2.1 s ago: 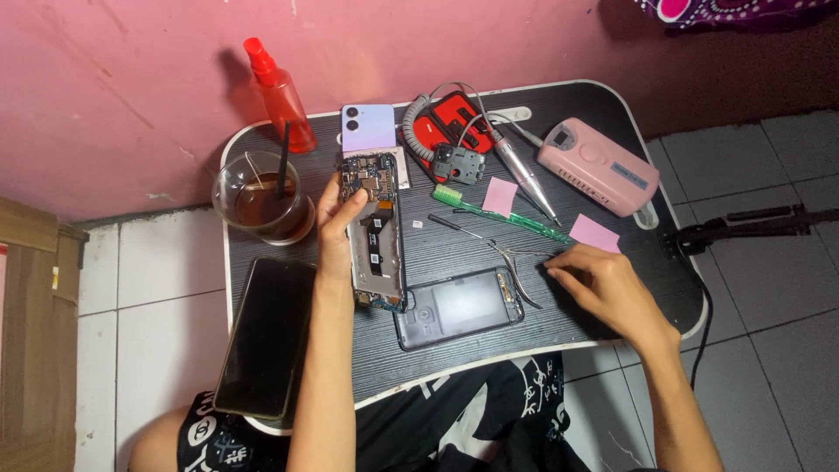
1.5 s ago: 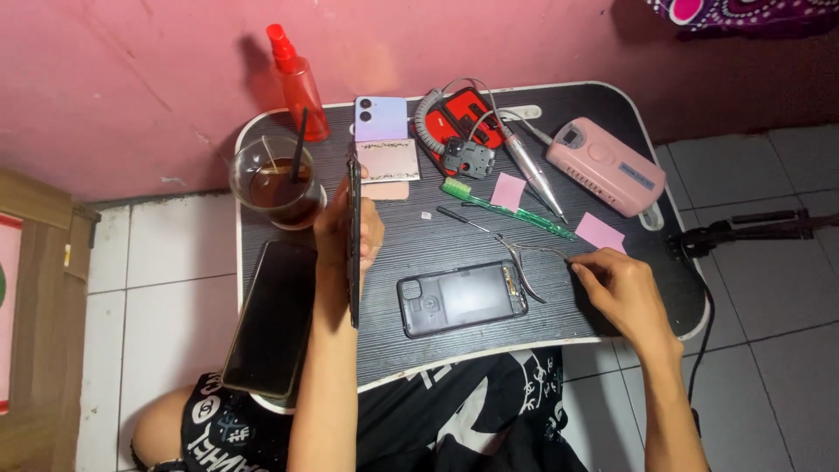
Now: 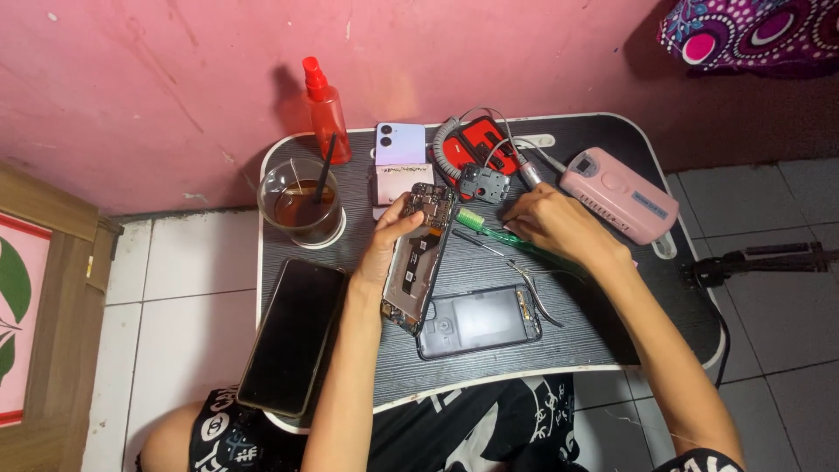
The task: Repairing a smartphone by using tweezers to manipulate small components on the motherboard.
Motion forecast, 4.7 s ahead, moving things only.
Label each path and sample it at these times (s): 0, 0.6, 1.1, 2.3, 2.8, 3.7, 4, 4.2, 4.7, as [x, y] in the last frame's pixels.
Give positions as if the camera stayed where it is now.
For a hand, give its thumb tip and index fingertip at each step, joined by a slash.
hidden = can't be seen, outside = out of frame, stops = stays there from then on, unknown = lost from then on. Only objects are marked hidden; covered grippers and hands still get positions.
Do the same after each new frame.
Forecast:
opened smartphone with exposed motherboard: [418, 257] [440, 260] [397, 235] [440, 249] stops
thin black precision screwdriver: [502, 228] [500, 224] [493, 185] [499, 185] [498, 186] [498, 196] [495, 198] [490, 199] [489, 206]
left hand: [422, 217]/[419, 187] [439, 224]/[431, 205] [397, 195]/[389, 181] [455, 217]/[444, 196] stops
right hand: [513, 229]/[509, 226] [503, 231]/[502, 221] [493, 189]/[488, 169] [500, 188]/[520, 169] [503, 188]/[524, 169] [505, 195]/[523, 182] [498, 198]/[514, 185] [489, 205]/[500, 195] [494, 204]/[498, 202]

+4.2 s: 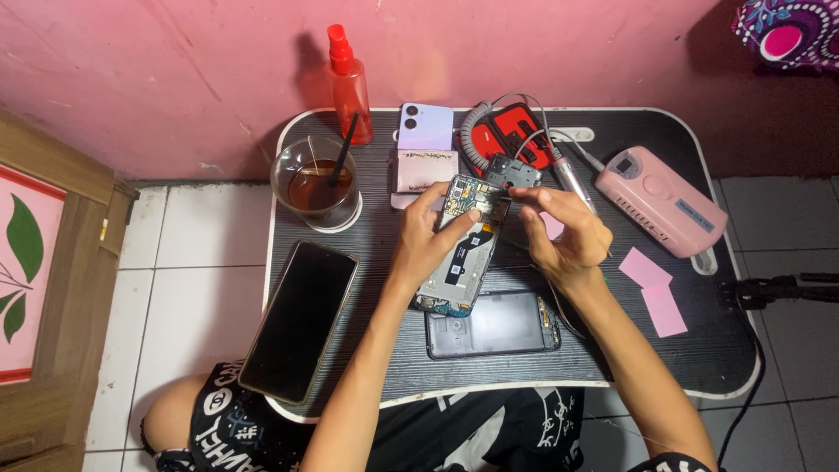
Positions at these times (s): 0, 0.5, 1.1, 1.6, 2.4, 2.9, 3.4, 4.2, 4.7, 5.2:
thin black precision screwdriver: [522, 198] [519, 204] [516, 201] [517, 199] [520, 196] [516, 205] [558, 182] [542, 191] stops
right hand: [520, 204]/[534, 194] [525, 203]/[530, 201] [521, 196]/[520, 189] [511, 201]/[517, 193] [524, 200]/[516, 179] [511, 209]/[526, 198] [564, 177]/[581, 178] [544, 186]/[562, 183] [540, 191]/[559, 192] [541, 193]/[560, 192]

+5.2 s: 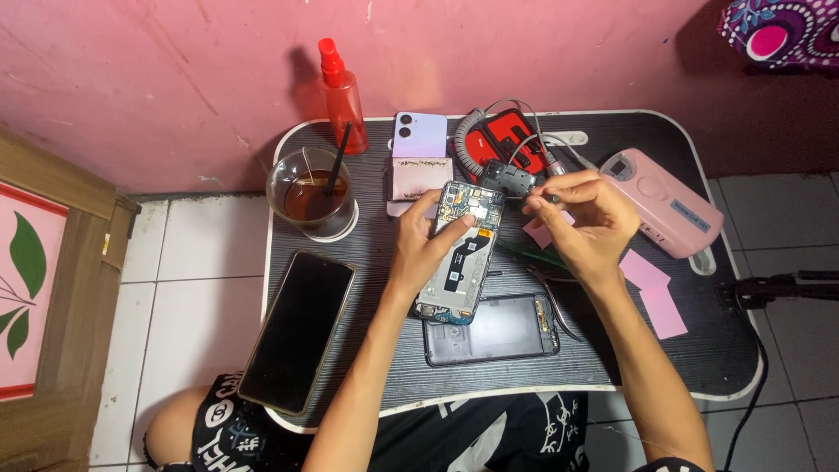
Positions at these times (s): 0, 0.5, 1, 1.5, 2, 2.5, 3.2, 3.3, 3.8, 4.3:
right hand: [532, 197]/[550, 195] [534, 195]/[551, 192] [541, 191]/[534, 175] [519, 204]/[530, 178] [529, 197]/[539, 190] [537, 195]/[547, 189] [545, 188]/[533, 176] [541, 193]/[545, 184] [526, 199]/[537, 185] [520, 198]/[530, 164]

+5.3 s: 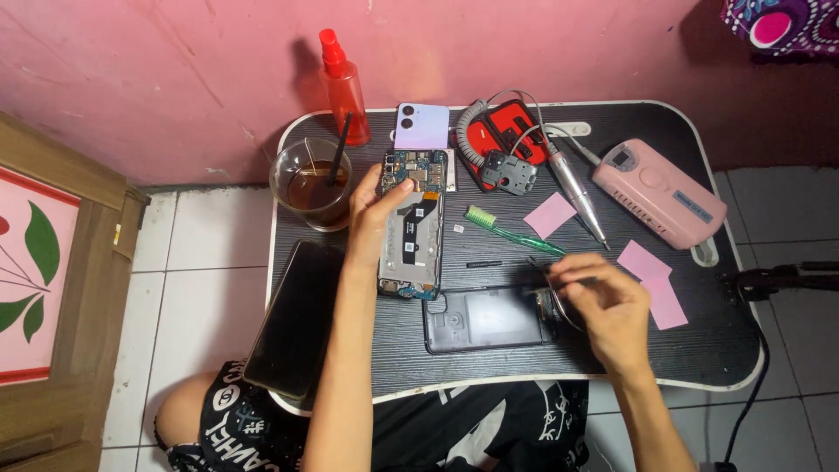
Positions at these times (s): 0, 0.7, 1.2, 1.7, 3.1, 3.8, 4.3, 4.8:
opened smartphone with exposed motherboard: [412, 224] [429, 235] [441, 242] [451, 247] stops
thin black precision screwdriver: [554, 295] [538, 311] [544, 300] [528, 174] [527, 181] [522, 188] stops
left hand: [409, 183]/[380, 161] [435, 195]/[429, 176] [458, 206]/[449, 184] [470, 214]/[462, 189] stops
right hand: [567, 286]/[563, 279] [540, 318]/[533, 313] [544, 290]/[542, 292] [541, 158]/[536, 157] [531, 175]/[530, 174] [515, 190]/[526, 162] [523, 193]/[529, 188] [534, 193]/[534, 183]

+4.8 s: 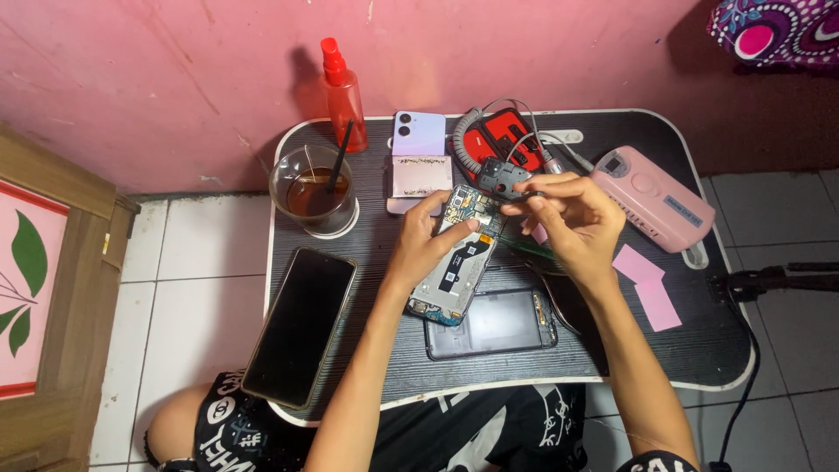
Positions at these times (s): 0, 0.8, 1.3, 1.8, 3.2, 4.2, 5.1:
thin black precision screwdriver: [522, 198] [525, 195] [527, 195] [525, 197] [531, 196] [560, 308] [529, 329]
right hand: [534, 198]/[534, 189] [534, 196]/[525, 178] [536, 199]/[533, 170] [534, 199]/[524, 184] [537, 192]/[525, 178] [553, 306]/[552, 300] [524, 334]/[525, 320]

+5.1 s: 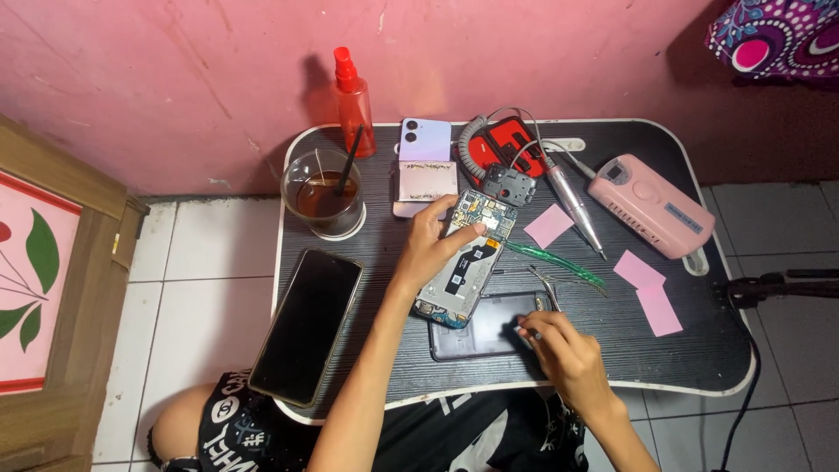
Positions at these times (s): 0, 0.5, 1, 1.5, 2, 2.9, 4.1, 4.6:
thin black precision screwdriver: [531, 330] [535, 184] [528, 188] [531, 193] [529, 194] [520, 203] [514, 212] [509, 210]
left hand: [481, 226]/[460, 194] [483, 232]/[475, 207] [489, 232]/[482, 208] [493, 235]/[485, 209] [489, 233]/[481, 209] [486, 236]/[479, 213] [494, 236]/[488, 217] [496, 234]/[487, 213]
right hand: [525, 335]/[527, 321] [522, 180]/[516, 182] [516, 186]/[508, 189] [518, 189]/[511, 192] [516, 192]/[511, 194] [529, 199]/[522, 178] [513, 208]/[522, 197] [511, 210]/[504, 197]

